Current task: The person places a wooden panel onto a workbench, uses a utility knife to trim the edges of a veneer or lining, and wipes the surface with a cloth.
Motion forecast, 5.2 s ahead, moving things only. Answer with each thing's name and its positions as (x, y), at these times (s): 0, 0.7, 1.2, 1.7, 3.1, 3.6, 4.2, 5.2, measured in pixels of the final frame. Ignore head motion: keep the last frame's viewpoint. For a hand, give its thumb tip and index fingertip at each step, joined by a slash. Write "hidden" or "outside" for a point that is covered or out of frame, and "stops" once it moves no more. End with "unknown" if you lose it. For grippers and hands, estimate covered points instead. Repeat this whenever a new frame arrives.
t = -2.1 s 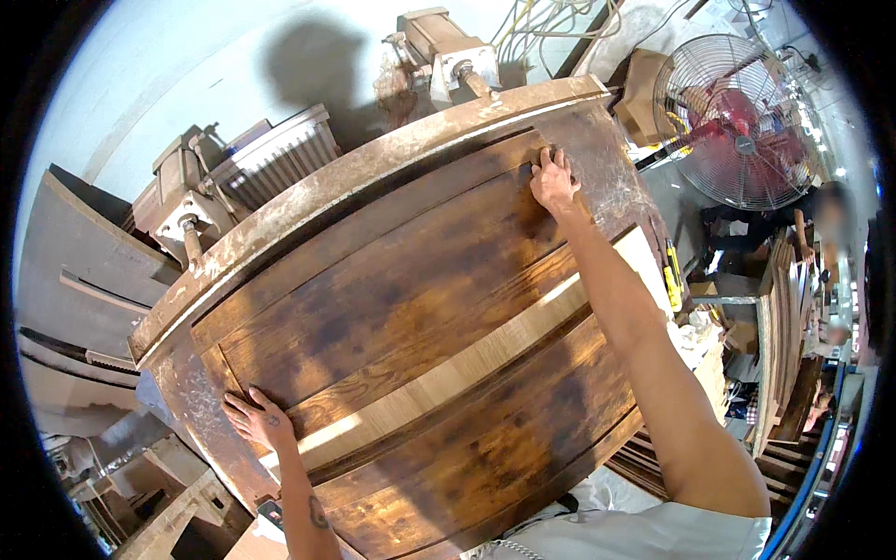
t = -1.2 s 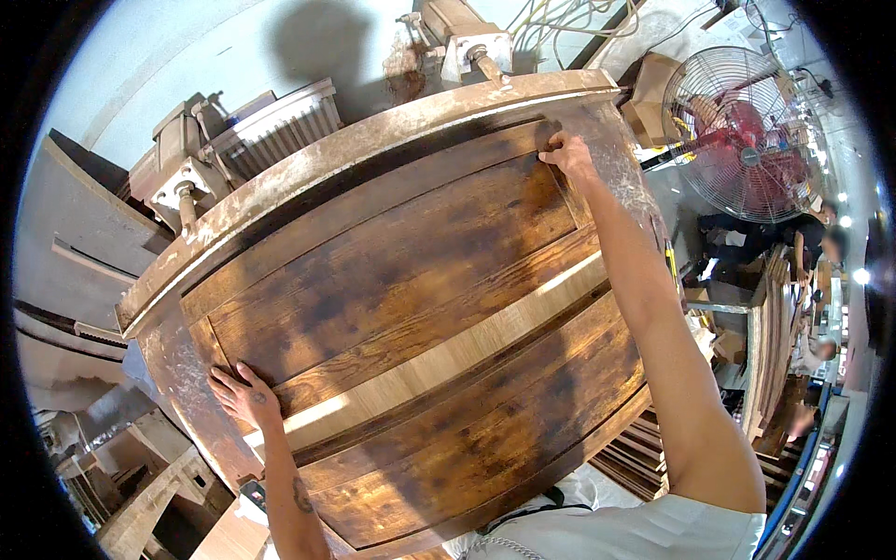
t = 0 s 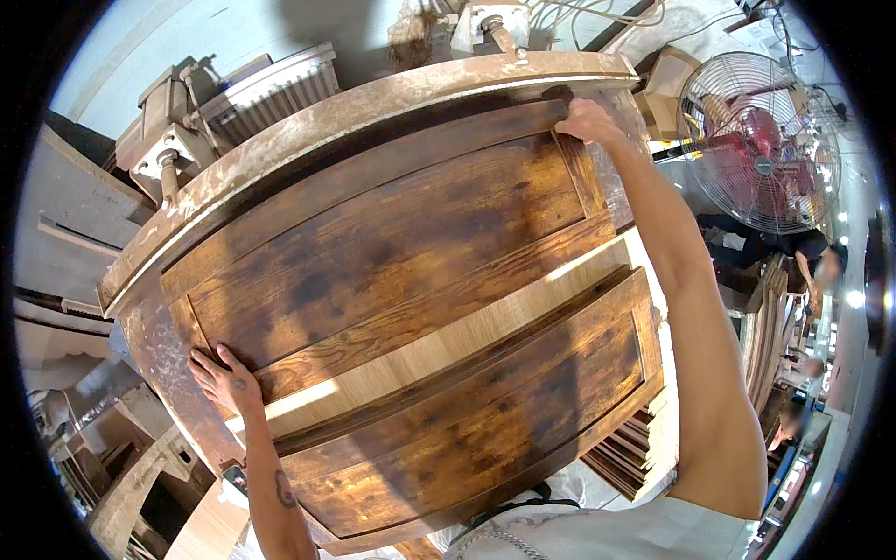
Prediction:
dark brown framed wooden panel: (388, 246) (388, 248) (388, 247) (364, 252) (616, 406) (796, 376) (643, 441) (682, 481)
left hand: (222, 348)/(193, 350) (224, 349)/(194, 347) (223, 348)/(193, 350) (224, 341)/(193, 345) (180, 490)/(185, 443) (252, 519)/(249, 466) outside/(207, 546) (738, 406)/(729, 395)
right hand: (563, 129)/(577, 123) (577, 127)/(583, 128) (570, 125)/(567, 120) (601, 113)/(595, 97) (791, 352)/(786, 333) unknown

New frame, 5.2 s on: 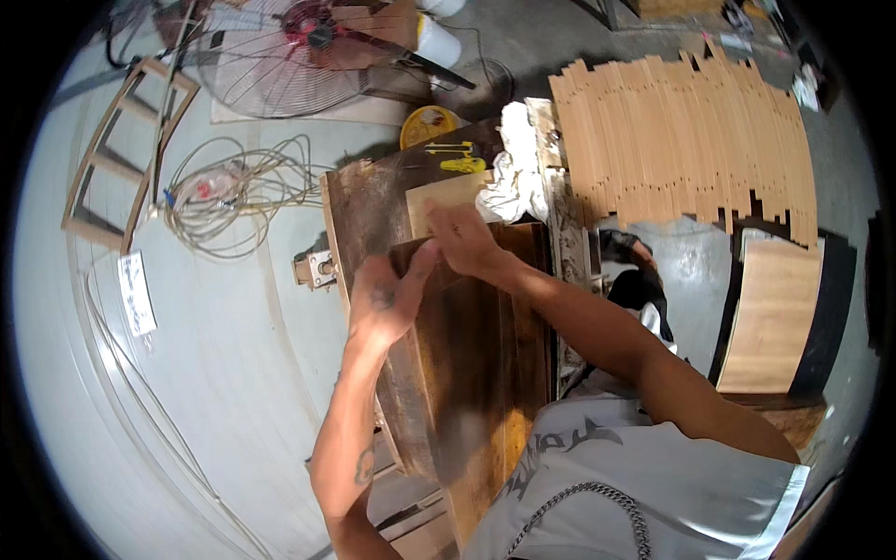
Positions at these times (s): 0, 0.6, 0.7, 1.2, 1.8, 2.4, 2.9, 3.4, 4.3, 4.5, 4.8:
dark brown framed wooden panel: (469, 378) (459, 379) (458, 379) (457, 382) (448, 390) (422, 383) (426, 382) (426, 365) stops
yellow and black utility knife: (448, 147) (448, 147) (448, 147) (448, 147) (448, 147) (438, 151) (458, 269) (464, 299) (440, 307) stops
left hand: (431, 251)/(423, 263) (417, 274)/(417, 293) (415, 277)/(414, 296) (412, 282)/(401, 313) (405, 292)/(399, 310) (356, 296)/(360, 317) (327, 307)/(336, 334) (324, 296)/(344, 313) (331, 296)/(346, 313) (332, 297)/(347, 313) (336, 294)/(352, 320)
right hand: (425, 210)/(431, 235) (418, 235)/(424, 258) (417, 236)/(425, 257) (417, 241)/(429, 259) (413, 251)/(426, 269) (457, 152)/(455, 141) (478, 303)/(460, 268) (478, 322)/(487, 322) (476, 335)/(445, 307) (479, 331)/(443, 306) (479, 319)/(442, 301)

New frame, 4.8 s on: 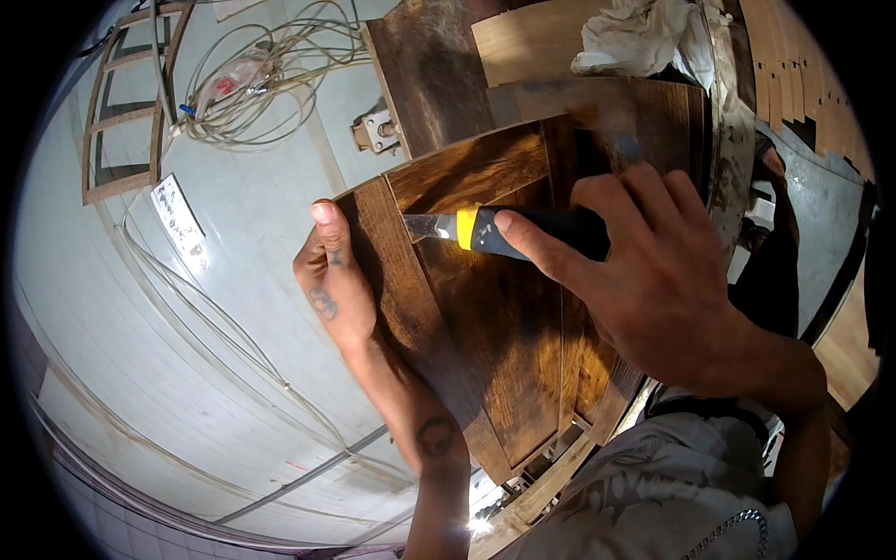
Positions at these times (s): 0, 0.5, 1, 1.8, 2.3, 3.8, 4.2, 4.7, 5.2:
dark brown framed wooden panel: (490, 315) (493, 305) (498, 300) (515, 290) (539, 264) (580, 259) (526, 213) (538, 183) (550, 187)
yellow and black utility knife: (504, 231) (480, 237) (492, 223) (532, 165) (611, 88) outside stops
left hand: (321, 202)/(363, 232) (323, 200)/(367, 230) (324, 199)/(367, 234) (340, 198)/(375, 225) (356, 179)/(378, 207) (539, 428)/(548, 415) (500, 390)/(516, 381) (503, 329)/(512, 329) (517, 323)/(510, 330)
right hand: (588, 256)/(516, 217) (584, 259)/(500, 219) (578, 236)/(516, 211) (530, 200)/(552, 168) (648, 132)/(648, 77) (490, 62)/(496, 69) (397, 59)/(432, 22) (442, 54)/(440, 34) (462, 73)/(446, 55)

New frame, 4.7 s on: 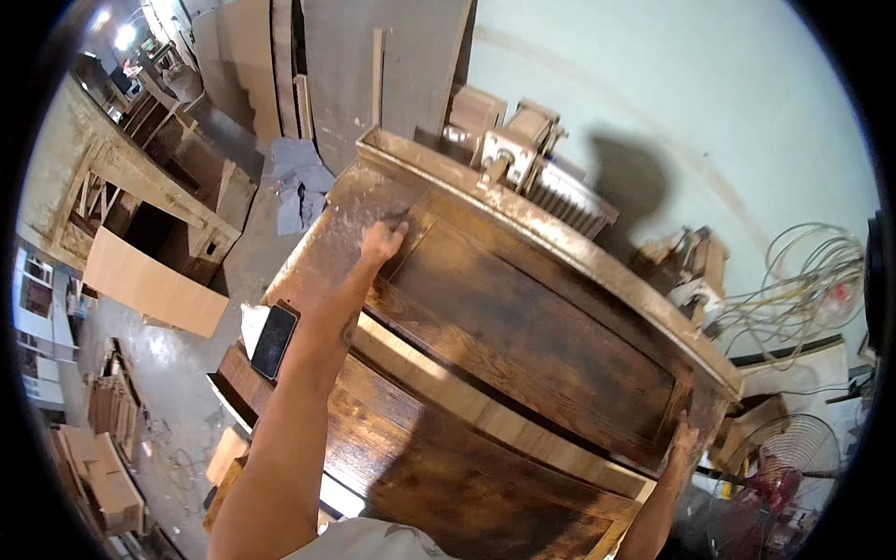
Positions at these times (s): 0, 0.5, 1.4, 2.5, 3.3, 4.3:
dark brown framed wooden panel: (539, 329) (531, 344) (532, 334) (532, 334) (548, 354) (526, 342)
left hand: (407, 228)/(396, 226) (414, 267)/(405, 244) (339, 283)/(322, 267) (318, 338)/(312, 348) (393, 261)/(385, 253) (400, 266)/(384, 243)
right hand: (683, 411)/(689, 411) (664, 417)/(680, 413) (638, 533)/(639, 530) (654, 503)/(665, 501) (649, 446)/(666, 447) (656, 417)/(673, 420)

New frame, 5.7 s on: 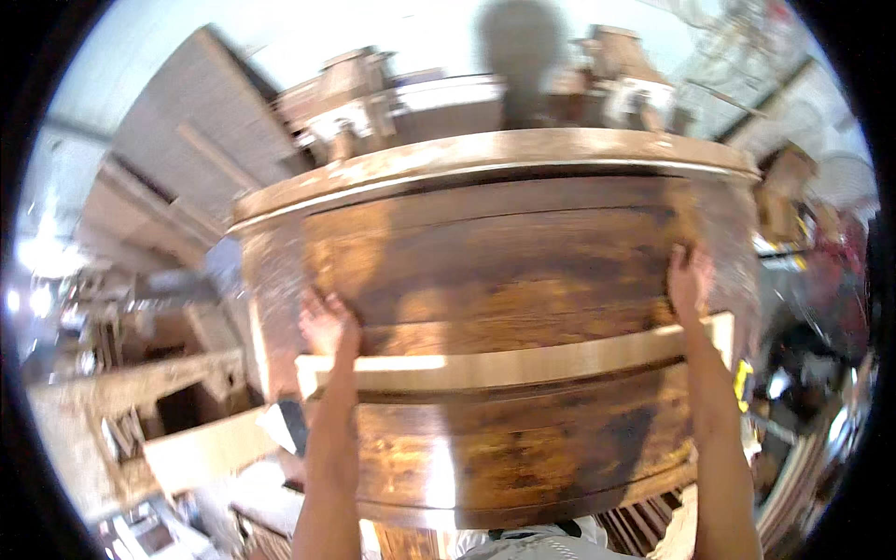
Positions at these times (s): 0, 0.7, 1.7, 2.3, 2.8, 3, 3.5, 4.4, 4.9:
dark brown framed wooden panel: (504, 266) (505, 267) (507, 270) (471, 304) (480, 442) (492, 454) (525, 425) (510, 425) (528, 425)
left hand: (329, 300)/(303, 293) (330, 300)/(303, 296) (295, 274)/(275, 266) (208, 330)/(233, 313) (269, 495)/(273, 475) (293, 501)/(300, 487) (321, 463)/(322, 454) (306, 477)/(317, 462) (508, 513)/(500, 516)
right hand: (675, 248)/(699, 239) (676, 249)/(697, 237) (714, 225)/(706, 232) (794, 274)/(776, 253) (783, 436)/(775, 399) (745, 474)/(742, 446) (710, 430)/(709, 421) (716, 433)/(721, 424) (584, 531)/(582, 534)

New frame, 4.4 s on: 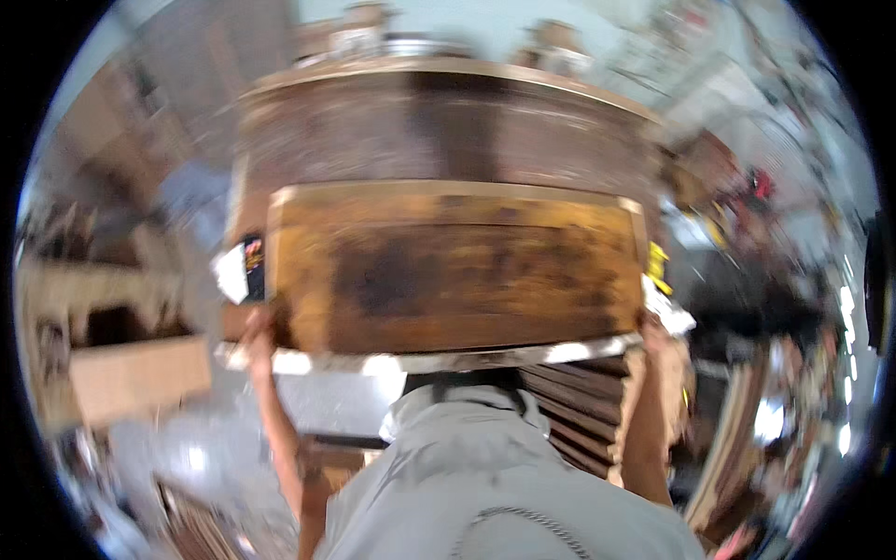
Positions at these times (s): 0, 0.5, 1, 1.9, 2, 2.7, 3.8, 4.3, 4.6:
dark brown framed wooden panel: (455, 273) (473, 269) stops
dark brown framed wooden panel: hidden hidden hidden (724, 330) (702, 310) (450, 148) (444, 158) (449, 146) (464, 148)
left hand: (249, 325)/(261, 317) (468, 296)/(459, 316) (577, 413)/(569, 413) (696, 358)/(703, 357) (670, 330)/(681, 331) (412, 160)/(426, 180) (328, 141)/(309, 137) (310, 160)/(297, 145) (310, 159)/(297, 147)
right hand: (647, 316)/(650, 315) (535, 414)/(534, 421) (623, 486)/(613, 478) (755, 392)/(790, 357) (752, 393)/(785, 361) (610, 162)/(627, 167) (607, 163)/(615, 153) (584, 159)/(600, 154) (584, 161)/(602, 155)

